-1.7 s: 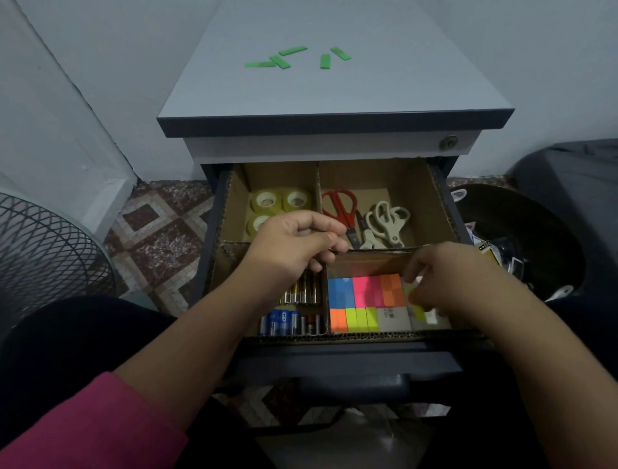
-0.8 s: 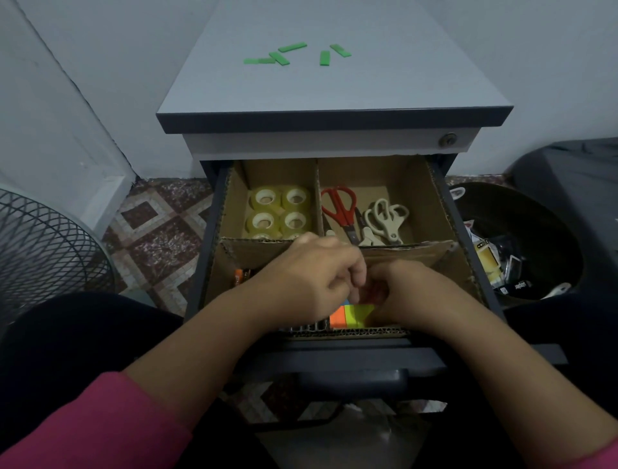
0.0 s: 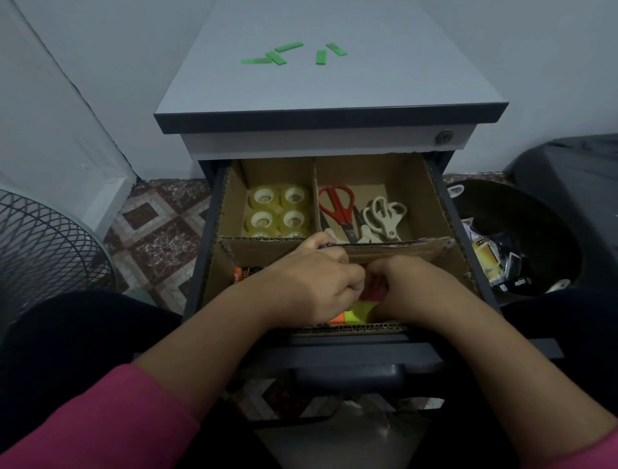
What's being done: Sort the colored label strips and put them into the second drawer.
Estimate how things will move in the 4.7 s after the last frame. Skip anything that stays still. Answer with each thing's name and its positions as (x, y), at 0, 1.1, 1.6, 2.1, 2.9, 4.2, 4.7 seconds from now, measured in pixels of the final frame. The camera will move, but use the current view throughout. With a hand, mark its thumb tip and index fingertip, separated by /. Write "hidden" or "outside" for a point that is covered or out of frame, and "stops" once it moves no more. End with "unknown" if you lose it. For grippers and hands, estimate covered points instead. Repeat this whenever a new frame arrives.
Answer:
left hand: (359, 280)/(358, 297) (356, 267)/(366, 266) (366, 273)/(371, 265) (365, 272)/(369, 265) (362, 276)/(373, 267) (345, 272)/(365, 280) (322, 188)/(351, 176)
right hand: (366, 310)/(365, 296) (415, 283)/(400, 269) (370, 285)/(360, 269) (368, 283)/(358, 271) (393, 278)/(371, 266) (361, 292)/(364, 291) (360, 188)/(362, 197)

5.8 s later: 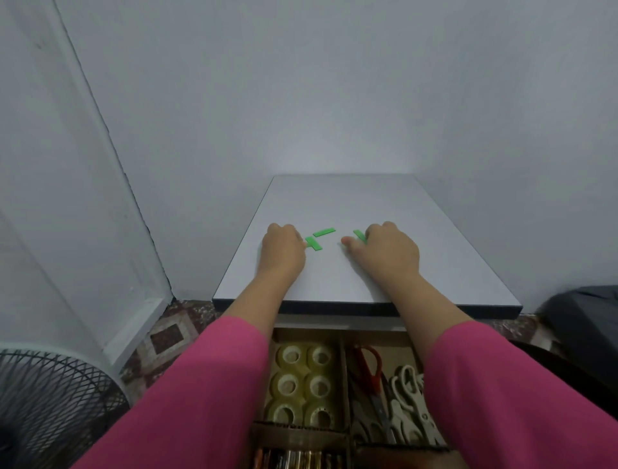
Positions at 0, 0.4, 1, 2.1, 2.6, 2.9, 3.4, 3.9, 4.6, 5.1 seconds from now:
green label strip: (303, 243) (305, 247) hidden hidden (319, 258) (323, 271) (354, 395) (358, 441) outside hidden
green label strip: (314, 244) (314, 244) (317, 247) (320, 248) (321, 257) (327, 270) (358, 398) (361, 445) (405, 458) hidden
green label strip: (324, 232) (324, 232) (324, 232) (329, 233) (330, 235) (337, 246) (366, 358) (366, 402) (406, 452) hidden
green label strip: (350, 245) (350, 245) (349, 244) (348, 254) (357, 258) (361, 271) (436, 434) outside outside outside
green label strip: (360, 235) (360, 234) (348, 253) (346, 242) (344, 244) (350, 251) (418, 394) outside outside hidden
left hand: (300, 238)/(296, 241) (301, 248)/(295, 249) (322, 244)/(306, 237) (323, 239)/(317, 232) (324, 236)/(323, 240) (331, 249)/(330, 250) (356, 370)/(359, 365) (359, 413)/(362, 408) (391, 452)/(399, 454) outside
right hand: (351, 231)/(371, 243) (374, 237)/(376, 251) (357, 237)/(359, 239) (342, 240)/(352, 246) (347, 246)/(352, 245) (352, 252)/(351, 249) (421, 401)/(423, 401) outside outside (533, 462)/(522, 455)

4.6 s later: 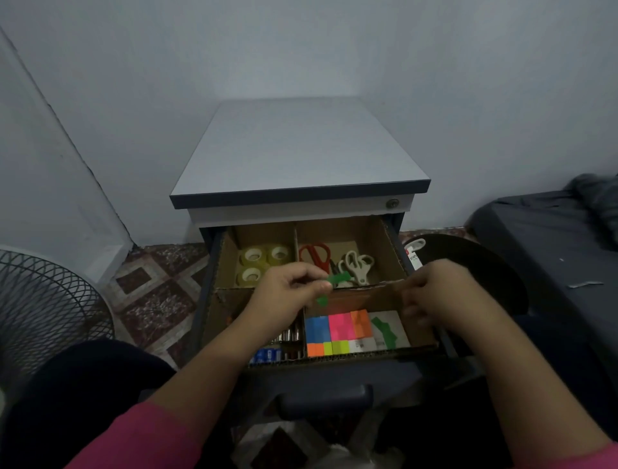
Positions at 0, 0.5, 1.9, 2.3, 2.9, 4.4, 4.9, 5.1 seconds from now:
left hand: (329, 282)/(333, 280) (396, 315)/(399, 318) (344, 321)/(353, 323) (344, 322)/(353, 323) (344, 321)/(353, 323) (340, 325)/(351, 329) (330, 328)/(354, 339) (331, 329)/(355, 340)
right hand: (405, 294)/(401, 297) (426, 276)/(419, 272) (387, 313)/(385, 317) (390, 313)/(387, 318) (385, 317)/(383, 318) (359, 334)/(360, 339) (360, 340)/(352, 335) (354, 343)/(351, 338)

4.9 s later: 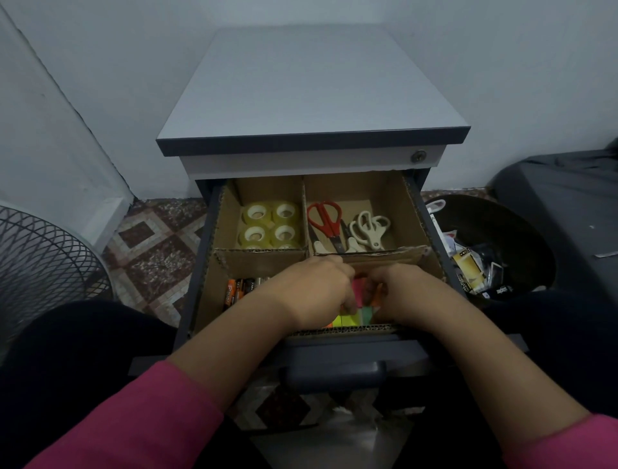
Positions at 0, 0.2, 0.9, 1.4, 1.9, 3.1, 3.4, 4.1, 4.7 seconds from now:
right hand: (372, 309)/(364, 304) (366, 311)/(363, 307) (400, 279)/(397, 287) (402, 280)/(397, 285) (398, 282)/(387, 286) (379, 311)/(371, 308) (384, 306)/(375, 304) (401, 278)/(400, 284) (402, 278)/(398, 282)

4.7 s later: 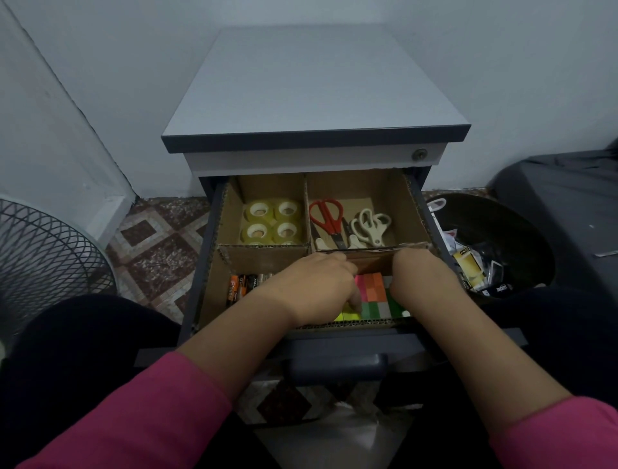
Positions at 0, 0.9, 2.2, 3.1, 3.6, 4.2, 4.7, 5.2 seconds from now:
left hand: (349, 290)/(374, 303) (348, 292)/(373, 302) (349, 288)/(386, 302) (350, 280)/(382, 280) (351, 282)/(386, 287) (351, 284)/(385, 295) (339, 278)/(365, 282) (339, 280)/(362, 285)
right hand: (403, 274)/(399, 278) (388, 298)/(383, 296) (393, 301)/(376, 301) (386, 281)/(370, 273) (385, 286)/(376, 284) (385, 299)/(379, 298) (400, 278)/(394, 283) (401, 280)/(398, 289)

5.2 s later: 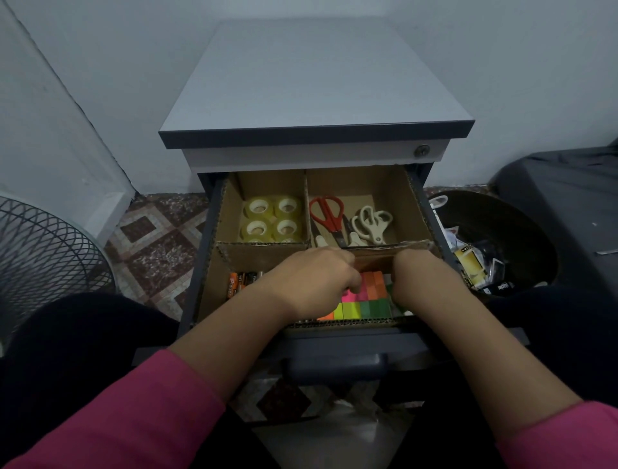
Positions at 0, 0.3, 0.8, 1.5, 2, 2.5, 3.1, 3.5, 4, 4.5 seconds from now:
left hand: (339, 278)/(363, 284) (340, 279)/(363, 283) (339, 281)/(363, 285) (340, 283)/(362, 292) (340, 282)/(359, 290) (337, 281)/(357, 290) (344, 279)/(373, 278) (347, 278)/(371, 278) (346, 279)/(380, 286) (350, 284)/(380, 292)
right hand: (402, 278)/(399, 287) (392, 271)/(395, 281) (395, 279)/(383, 278) (363, 301)/(362, 296) (363, 283)/(378, 282) (382, 274)/(387, 285) (388, 276)/(378, 273) (383, 285)/(358, 271) (385, 307)/(367, 301) (380, 308)/(366, 300)

